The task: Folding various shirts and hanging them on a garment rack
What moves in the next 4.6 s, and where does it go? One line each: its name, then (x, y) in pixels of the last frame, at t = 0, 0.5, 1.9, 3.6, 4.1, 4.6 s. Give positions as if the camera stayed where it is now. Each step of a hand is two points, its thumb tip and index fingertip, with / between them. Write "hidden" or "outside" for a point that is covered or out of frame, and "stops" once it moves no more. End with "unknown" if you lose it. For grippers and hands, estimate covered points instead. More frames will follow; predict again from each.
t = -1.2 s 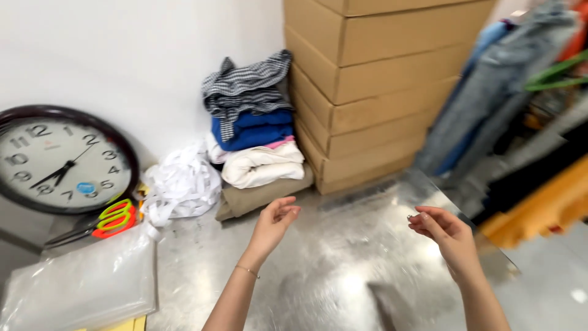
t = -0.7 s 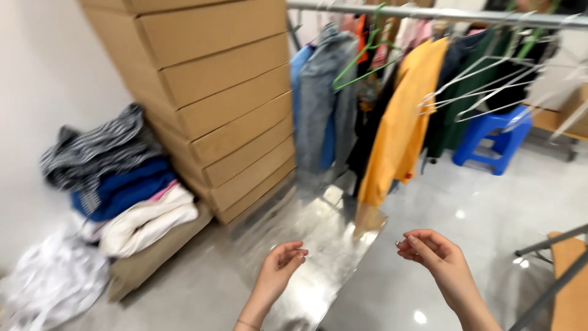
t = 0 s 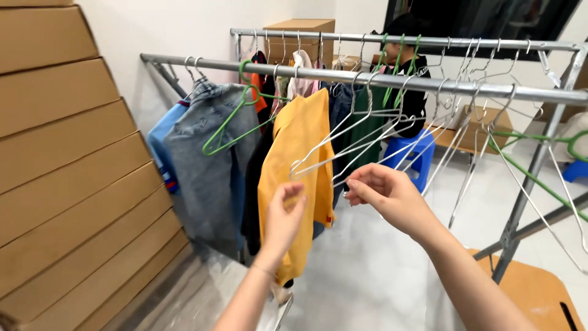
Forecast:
yellow shirt: (296, 175) (293, 169) (287, 144) (293, 235) (325, 241) (355, 247)
silver wire hanger: (297, 90) (297, 90) (297, 130) (334, 152) (430, 167) hidden
bunch of silver wire hangers: (404, 133) (404, 133) (404, 133) (400, 147) (458, 168) (577, 178)
green plastic hanger: (542, 165) (542, 165) (542, 165) (542, 165) (542, 165) outside
left hand: (305, 197)/(302, 186) (301, 128)/(291, 124) (290, 160)/(285, 147) (293, 210)/(297, 217) unknown
right hand: (350, 185)/(346, 183) (322, 143)/(318, 140) (296, 108)/(303, 114) (348, 120)/(355, 126) (440, 137)/(443, 152) (550, 156)/(555, 175)

